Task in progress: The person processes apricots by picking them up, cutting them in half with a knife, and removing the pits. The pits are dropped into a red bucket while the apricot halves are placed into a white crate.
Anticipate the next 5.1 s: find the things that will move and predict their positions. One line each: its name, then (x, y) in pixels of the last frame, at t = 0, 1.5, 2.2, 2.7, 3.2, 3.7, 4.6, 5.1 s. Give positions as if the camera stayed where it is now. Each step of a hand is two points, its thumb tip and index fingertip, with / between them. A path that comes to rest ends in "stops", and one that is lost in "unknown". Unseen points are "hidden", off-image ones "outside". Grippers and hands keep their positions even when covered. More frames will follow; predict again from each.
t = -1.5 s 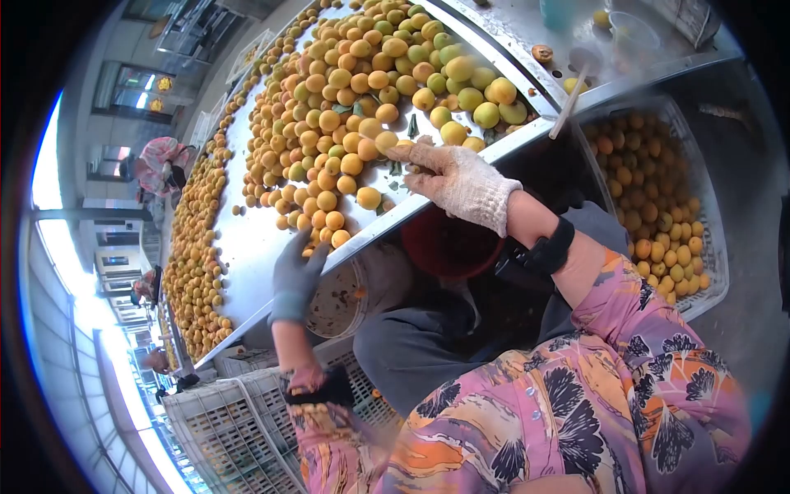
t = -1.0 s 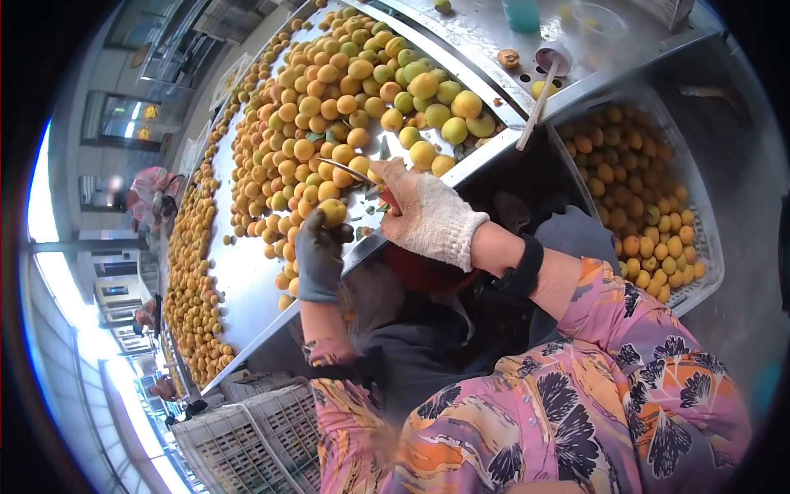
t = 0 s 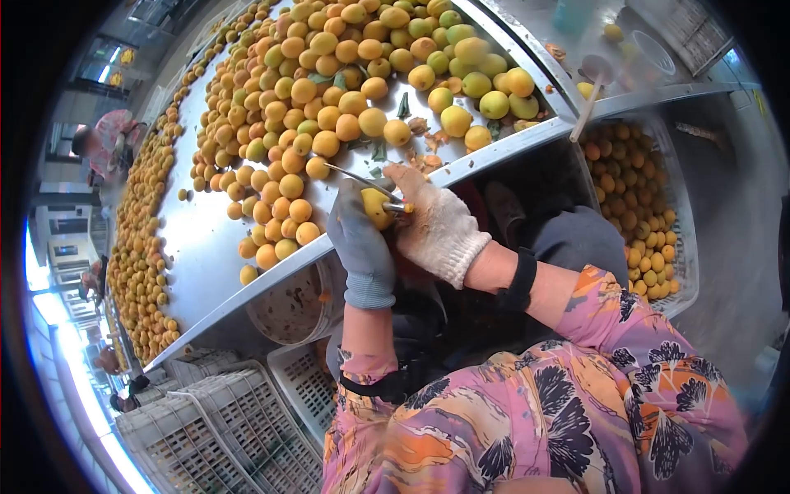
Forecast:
red-handled curved knife: (390, 200) (372, 193) (378, 220) (383, 211) (398, 211) (386, 212) hidden hidden
yellow apricot: (377, 207) (336, 192) (336, 194) (355, 195) (365, 193) (398, 199) (428, 203) (418, 182)
left hand: (342, 187)/(377, 184) (348, 188)/(334, 161) (304, 192)/(356, 168) (321, 185)/(364, 169) (347, 180)/(371, 167) (425, 203)/(402, 180) (435, 214)/(433, 188) (403, 167)/(408, 142)
right hand: (404, 216)/(392, 172) (370, 212)/(379, 168) (373, 229)/(386, 186) (379, 221)/(393, 188) (406, 222)/(409, 190) (410, 213)/(421, 193) (442, 225)/(431, 219) (448, 211)/(443, 193)

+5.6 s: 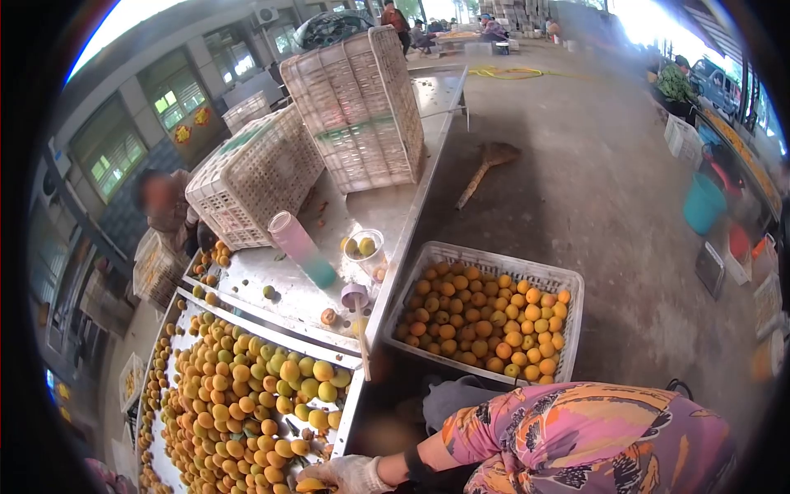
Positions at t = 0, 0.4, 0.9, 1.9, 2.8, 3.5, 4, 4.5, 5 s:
red-handled curved knife: hidden hidden (296, 415) (301, 414) (301, 438) (339, 467) (293, 413) (311, 397) outside
yellow apricot: (311, 485) (314, 482) (317, 478) (355, 481) (372, 484) outside outside outside outside
left hand: (285, 485)/(283, 467) outside/(288, 474) (306, 485)/(311, 465) (319, 469)/(350, 460) (360, 473)/(355, 467) (328, 482)/(368, 478) (326, 481)/(340, 475) (313, 479)/(330, 463) outside/(311, 483)
right hand: outside/(306, 492) outside (289, 432)/(284, 433) (289, 417)/(284, 433) (292, 444)/(290, 449) (295, 422)/(305, 436) (307, 439)/(294, 431) (304, 447)/(297, 436) outside

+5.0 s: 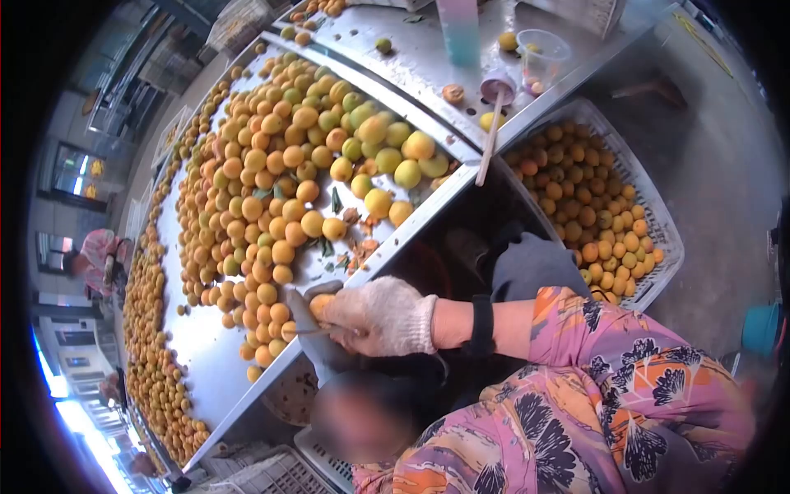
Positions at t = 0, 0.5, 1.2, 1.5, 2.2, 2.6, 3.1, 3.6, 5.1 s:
red-handled curved knife: (316, 331) (336, 294) (381, 249) (400, 232) (366, 179) (335, 221) (327, 276) (331, 279) (335, 305)
yellow apricot: (323, 306) (309, 323) (266, 330) hidden hidden hidden hidden hidden hidden
yellow-orange apricot: (333, 228) (333, 228) (333, 228) (333, 228) (332, 229) (319, 251) (322, 303) (324, 296) (307, 308)
left hand: (288, 298)/(327, 287) (271, 309)/(299, 296) (225, 318)/(252, 290) (279, 407)/(269, 404) (332, 240)/(324, 219) (316, 262)/(310, 237) (321, 308)/(321, 273) (315, 294)/(328, 275) (266, 313)/(305, 282)
right hand: (340, 332)/(336, 318) (325, 318)/(325, 308) (366, 191)/(364, 209) (394, 169)/(387, 184) (360, 207)/(350, 190) (346, 243)/(325, 216) (346, 294)/(317, 240) (354, 293)/(323, 242) (338, 322)/(338, 269)

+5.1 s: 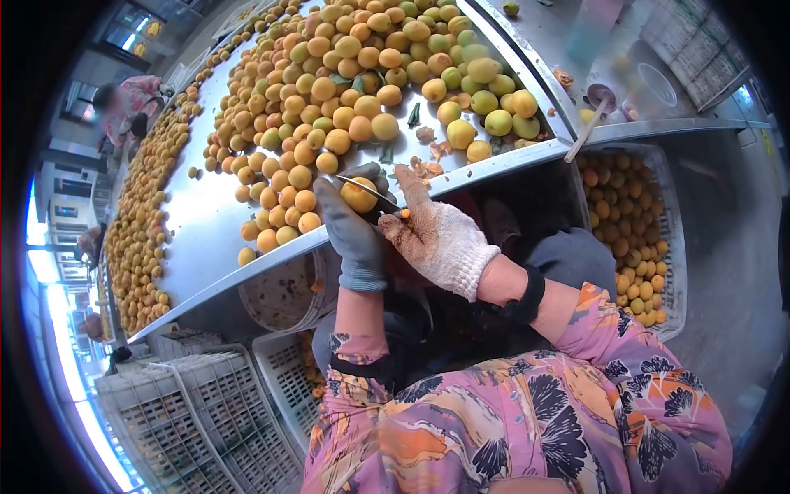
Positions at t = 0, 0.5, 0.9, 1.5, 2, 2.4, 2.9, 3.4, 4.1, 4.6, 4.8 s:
red-handled curved knife: (390, 205) (388, 195) (383, 204) (387, 198) (394, 214) (382, 207) (400, 212) (414, 205) (515, 130) (532, 100) (534, 99)
yellow-orange apricot: (359, 195) (363, 188) (359, 186) (369, 185) (388, 197) (393, 204) (399, 196) (393, 196) (431, 220) (453, 222) (450, 222)
left hand: (310, 184)/(366, 171) (348, 179)/(370, 161) (330, 180)/(365, 162) (336, 175)/(379, 168) (371, 178)/(394, 176) (411, 209)/(398, 196) (381, 197)/(400, 182) (376, 196)/(399, 177) (390, 177)/(432, 187) (421, 175)/(454, 199) (419, 177)/(454, 205)
right hand: (388, 222)/(407, 173) (379, 216)/(392, 175) (378, 219)/(395, 175) (385, 213)/(401, 168) (402, 224)/(413, 198) (399, 219)/(403, 212) (410, 215)/(409, 201) (401, 213)/(388, 178) (514, 95)/(477, 99) (506, 110)/(480, 114) (498, 108)/(473, 108)

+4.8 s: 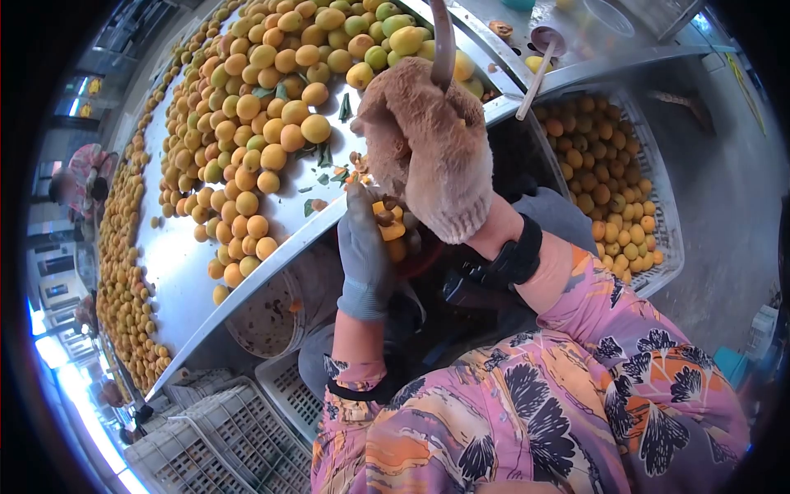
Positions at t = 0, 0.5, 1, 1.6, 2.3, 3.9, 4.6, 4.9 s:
red-handled curved knife: (442, 62) (410, 63) (384, 191) (416, 145) (522, 36) (375, 194) (339, 186) (337, 183)
yellow-orange apricot: (390, 226) (390, 234) (381, 249) (316, 230) hidden hidden hidden hidden
yellow apricot: (418, 130) (418, 130) (418, 130) (418, 130) (418, 130) (297, 201) (310, 205) (314, 203)
left hand: (346, 183)/(396, 201) (377, 202)/(379, 202) (352, 195)/(388, 202) (296, 201)/(315, 181) (268, 326)/(255, 316) (274, 203)/(303, 175) (283, 201)/(311, 168) (302, 209)/(311, 172)
right hand: (395, 87)/(369, 96) (355, 122)/(348, 123) (395, 74)/(384, 116) (424, 44)/(423, 50) (477, 16)/(474, 32) (331, 175)/(326, 152) (339, 226)/(328, 160) (331, 221)/(314, 156)

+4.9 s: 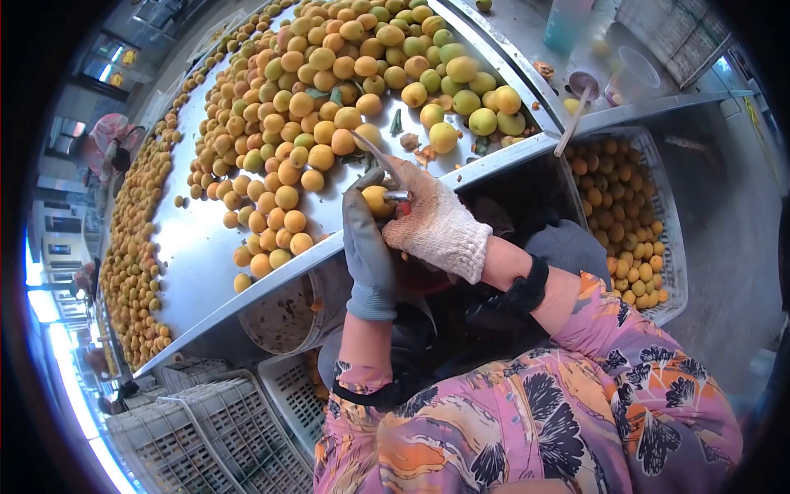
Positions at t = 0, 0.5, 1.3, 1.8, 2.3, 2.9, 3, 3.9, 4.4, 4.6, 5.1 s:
red-handled curved knife: (396, 188) (394, 191) (403, 194) (391, 217) (392, 221) (388, 218) (387, 228) (386, 218) (393, 218) (396, 205) (402, 203)
yellow apricot: (378, 201) (379, 209) (394, 207) (363, 201) (369, 204) (378, 208) (370, 209) (388, 214) (398, 217) (402, 211) (388, 200)
left hand: (369, 204)/(375, 173) (373, 202)/(386, 181) (390, 211)/(389, 187) (342, 204)/(348, 172) (338, 198)/(368, 177) (378, 203)/(370, 178) (345, 206)/(356, 179) (403, 218)/(385, 201) (392, 223)/(389, 192) (386, 226)/(386, 187) (384, 217)/(381, 190)
right hand: (386, 222)/(377, 160) (384, 216)/(383, 166) (390, 217)/(384, 204) (385, 257)/(363, 207) (399, 241)/(386, 192) (392, 234)/(382, 198) (392, 232)/(384, 191) (396, 223)/(400, 219) (396, 229)/(391, 224) (402, 227)/(395, 222) (401, 225)/(400, 203)

